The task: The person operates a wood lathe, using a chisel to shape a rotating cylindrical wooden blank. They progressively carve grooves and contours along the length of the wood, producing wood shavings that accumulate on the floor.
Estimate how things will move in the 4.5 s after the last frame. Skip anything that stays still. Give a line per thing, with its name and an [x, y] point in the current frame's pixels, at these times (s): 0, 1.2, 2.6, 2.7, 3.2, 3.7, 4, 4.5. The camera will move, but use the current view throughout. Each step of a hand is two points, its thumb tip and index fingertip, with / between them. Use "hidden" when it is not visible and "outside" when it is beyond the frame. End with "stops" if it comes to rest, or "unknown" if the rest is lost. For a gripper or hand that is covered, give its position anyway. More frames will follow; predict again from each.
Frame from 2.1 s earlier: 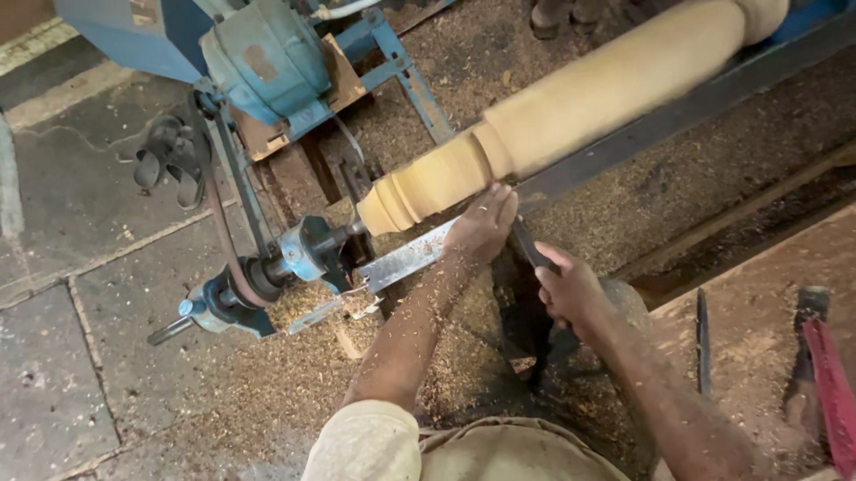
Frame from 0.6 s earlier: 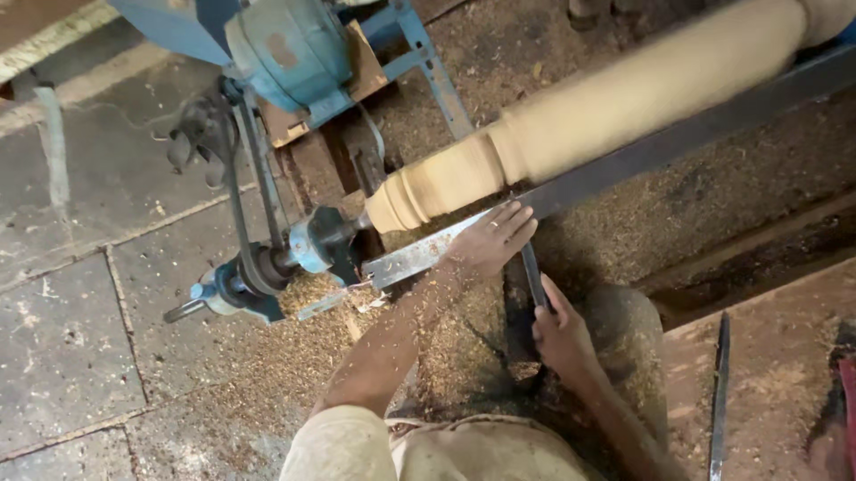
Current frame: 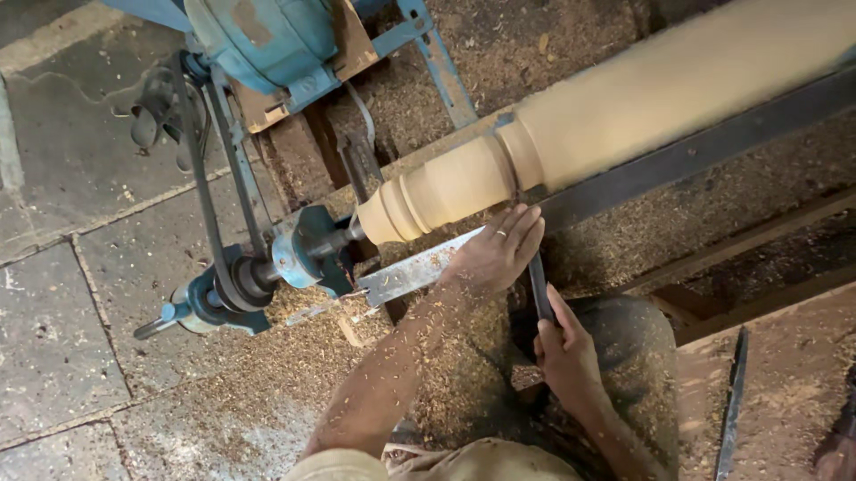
narrow steel turning chisel: [540, 294] [551, 336] [542, 283] [538, 284] [529, 284] [553, 269] [550, 276] [536, 281]
left hand: [524, 254]/[537, 218] [565, 349]/[557, 328] [507, 273]/[531, 222] [506, 266]/[532, 219] [515, 249]/[532, 215] [518, 250]/[530, 224] [517, 251]/[529, 224] [511, 248]/[530, 216]
right hand: [541, 323]/[549, 288] [599, 381]/[582, 341] [550, 314]/[548, 284] [544, 315]/[544, 285] [529, 313]/[531, 284] [577, 305]/[570, 273] [567, 307]/[559, 279] [542, 312]/[541, 283]

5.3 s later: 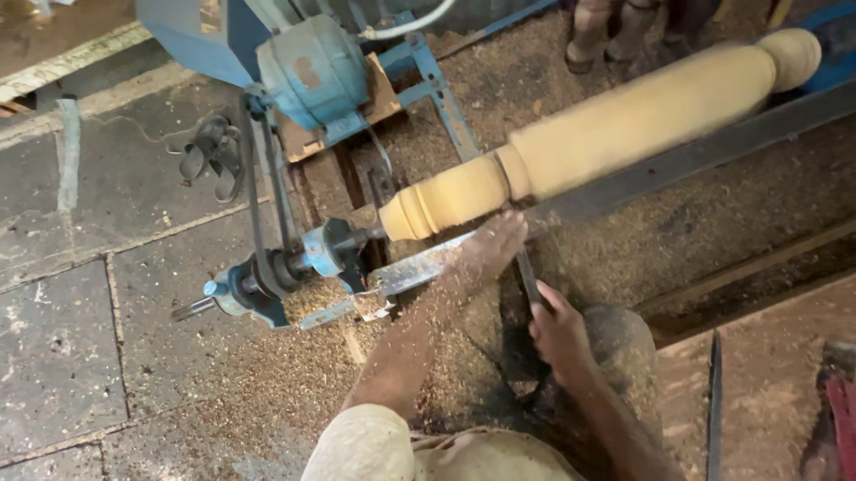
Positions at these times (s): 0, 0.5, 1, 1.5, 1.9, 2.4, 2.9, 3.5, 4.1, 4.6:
narrow steel turning chisel: [530, 281] [540, 271] [529, 275] [532, 290] [543, 279] [507, 290] [506, 282] [505, 280] [507, 276] [539, 296]
left hand: [513, 242]/[524, 221] [514, 240]/[525, 219] [510, 238]/[522, 214] [513, 250]/[527, 229] [548, 303]/[543, 304] [519, 249]/[530, 222] [519, 246]/[527, 218] [519, 247]/[527, 215] [518, 247]/[525, 212] [520, 302]/[533, 269]
right hand: [534, 306]/[533, 283] [555, 300]/[549, 278] [533, 300]/[532, 279] [535, 313]/[538, 284] [545, 315]/[562, 292] [499, 311]/[508, 285] [496, 305]/[508, 280] [495, 298]/[506, 272] [498, 296]/[510, 270] [550, 339]/[555, 304]

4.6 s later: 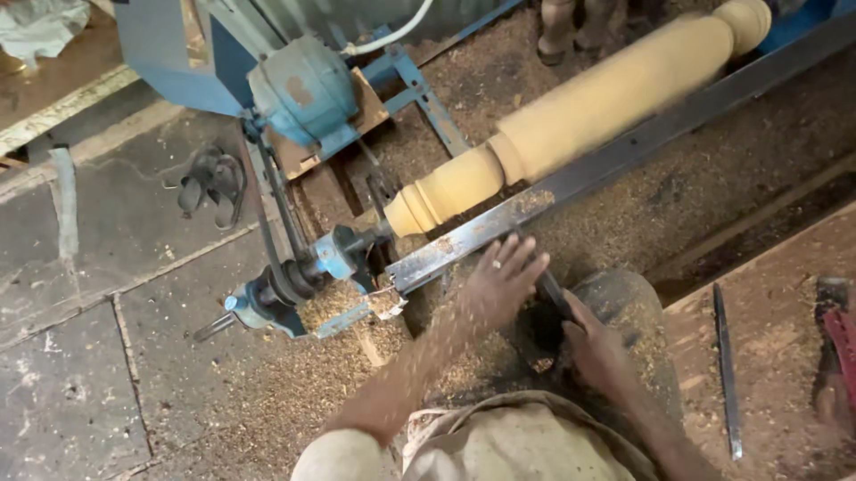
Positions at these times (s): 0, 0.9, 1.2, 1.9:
narrow steel turning chisel: [550, 285] [681, 409] stops
wide flat chisel with wooden handle: [828, 337] [828, 337] [825, 380] [551, 257]
left hand: [532, 291]/[541, 258] [515, 341]/[503, 306] [477, 297]/[449, 265] [509, 250]/[516, 221]
right hand: [566, 322]/[566, 289] [819, 376]/[830, 381] [784, 368]/[771, 362] [556, 330]/[567, 302]

